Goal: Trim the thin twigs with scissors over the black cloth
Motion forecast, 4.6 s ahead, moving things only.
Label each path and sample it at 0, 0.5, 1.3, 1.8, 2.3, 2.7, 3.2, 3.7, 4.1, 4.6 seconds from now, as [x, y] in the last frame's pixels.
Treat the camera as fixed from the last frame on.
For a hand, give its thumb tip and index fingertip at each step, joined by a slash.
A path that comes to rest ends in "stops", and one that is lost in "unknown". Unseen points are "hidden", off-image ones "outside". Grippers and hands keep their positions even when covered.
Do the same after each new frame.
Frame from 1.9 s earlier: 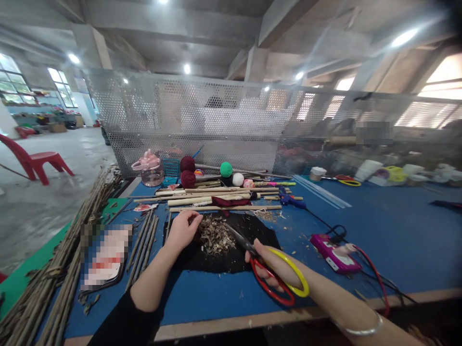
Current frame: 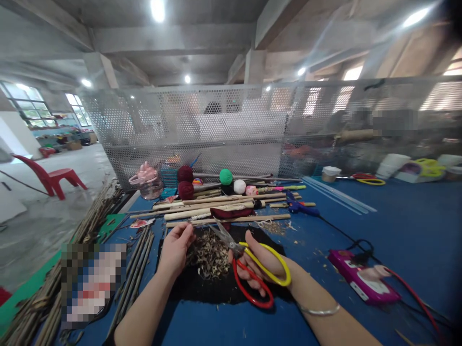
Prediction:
thin brown twig: [201, 227] [204, 232] [201, 233] [199, 232] [200, 234] [209, 239] [208, 237] [207, 237] [207, 238] [203, 235]
left hand: [193, 226]/[191, 226] [201, 234]/[201, 234] [196, 233]/[196, 232] [194, 231]/[194, 230] [196, 235]/[199, 234] [205, 241]/[209, 242] [205, 241]/[208, 240] [206, 241]/[207, 242] [205, 243]/[208, 244] [200, 237]/[202, 240]
right hand: [244, 230]/[227, 259] [237, 235]/[225, 265] [233, 242]/[231, 270] [240, 236]/[228, 271] [242, 239]/[230, 271] [238, 240]/[231, 270] [236, 239]/[236, 269] [235, 241]/[235, 271] [235, 243]/[235, 272] [239, 240]/[232, 267]

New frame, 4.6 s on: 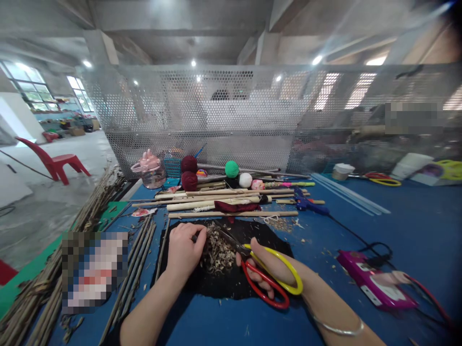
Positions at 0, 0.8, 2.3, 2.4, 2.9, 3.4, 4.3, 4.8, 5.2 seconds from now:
scissors with red and yellow handles: [257, 259] [255, 264] [256, 259] [259, 255] [259, 245] [257, 245] stops
thin brown twig: [207, 229] [215, 235] [216, 237] hidden hidden hidden hidden hidden hidden
left hand: [204, 231]/[206, 233] [213, 238]/[215, 239] [213, 239]/[211, 240] [213, 238]/[209, 232] [213, 257]/[211, 253] [207, 256]/[207, 255] [201, 245]/[200, 239] [213, 243]/[215, 245] [209, 246]/[211, 246]
right hand: [246, 237]/[237, 263] [242, 239]/[239, 268] [243, 238]/[241, 263] [247, 231]/[243, 256] [252, 226]/[243, 243] [250, 226]/[242, 243] [251, 226]/[241, 240] [252, 225]/[243, 240] [248, 227]/[242, 242]

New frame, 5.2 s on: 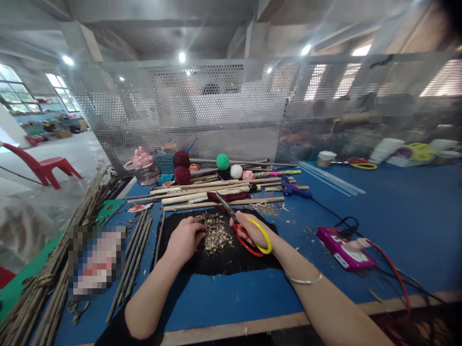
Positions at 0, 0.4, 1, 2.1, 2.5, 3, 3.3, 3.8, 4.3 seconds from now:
scissors with red and yellow handles: [243, 226] [242, 231] [241, 238] [247, 237] [245, 244] [246, 248] [244, 250] stops
thin brown twig: hidden [202, 217] [209, 226] [207, 228] [208, 229] stops
left hand: [203, 232]/[205, 232] [198, 220]/[200, 223] [205, 228]/[208, 229] [206, 231]/[207, 235] [206, 231]/[208, 234] [206, 233]/[207, 237] stops

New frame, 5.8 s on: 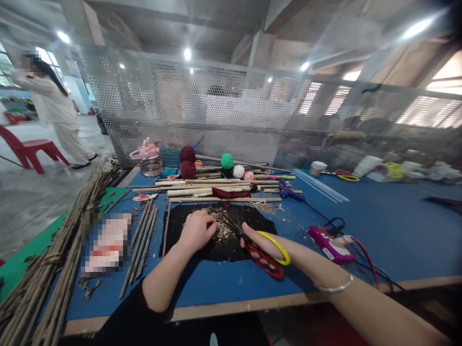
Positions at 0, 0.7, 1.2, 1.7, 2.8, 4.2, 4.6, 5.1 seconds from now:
scissors with red and yellow handles: [254, 245] [253, 243] [250, 245] [247, 247] [248, 248] [249, 247] [251, 248] [269, 244]
left hand: [218, 224]/[216, 227] [217, 223]/[216, 228] [220, 226]/[219, 230] [219, 225]/[219, 229] [220, 225]/[219, 230] [221, 224]/[219, 229] [219, 224]/[218, 229] [194, 202]/[194, 197]
right hand: [243, 221]/[243, 245] [240, 223]/[242, 246] [236, 223]/[239, 247] [235, 224]/[237, 247] [236, 224]/[238, 249] [237, 223]/[236, 248] [238, 226]/[238, 249] [262, 223]/[252, 238]

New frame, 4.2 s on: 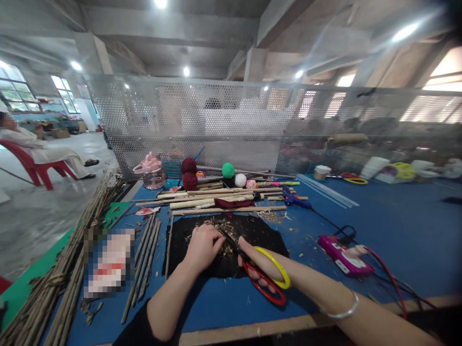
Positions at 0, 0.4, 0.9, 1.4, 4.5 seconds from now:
scissors with red and yellow handles: [254, 262] [256, 263] [275, 259] [257, 221] [257, 219]
left hand: [224, 238]/[223, 243] [222, 237]/[221, 243] [196, 215]/[196, 210] [201, 243]/[199, 238] [212, 232]/[210, 230]
right hand: [240, 236]/[241, 264] [241, 240]/[243, 265] [266, 236]/[257, 252] [251, 205]/[246, 216] [252, 211]/[250, 219]

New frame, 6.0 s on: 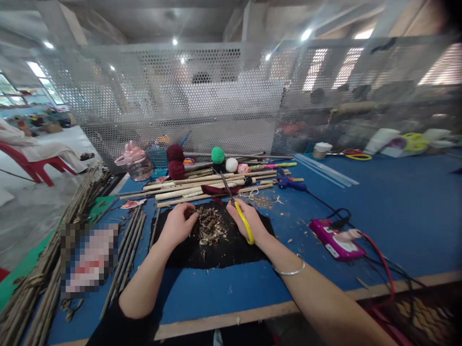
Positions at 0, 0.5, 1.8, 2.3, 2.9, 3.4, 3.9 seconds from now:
left hand: [197, 213]/[195, 211] [206, 257]/[195, 259] [205, 226]/[204, 208] [189, 208]/[191, 207] [215, 209]/[211, 216] [201, 211]/[191, 208] [216, 217]/[205, 214]

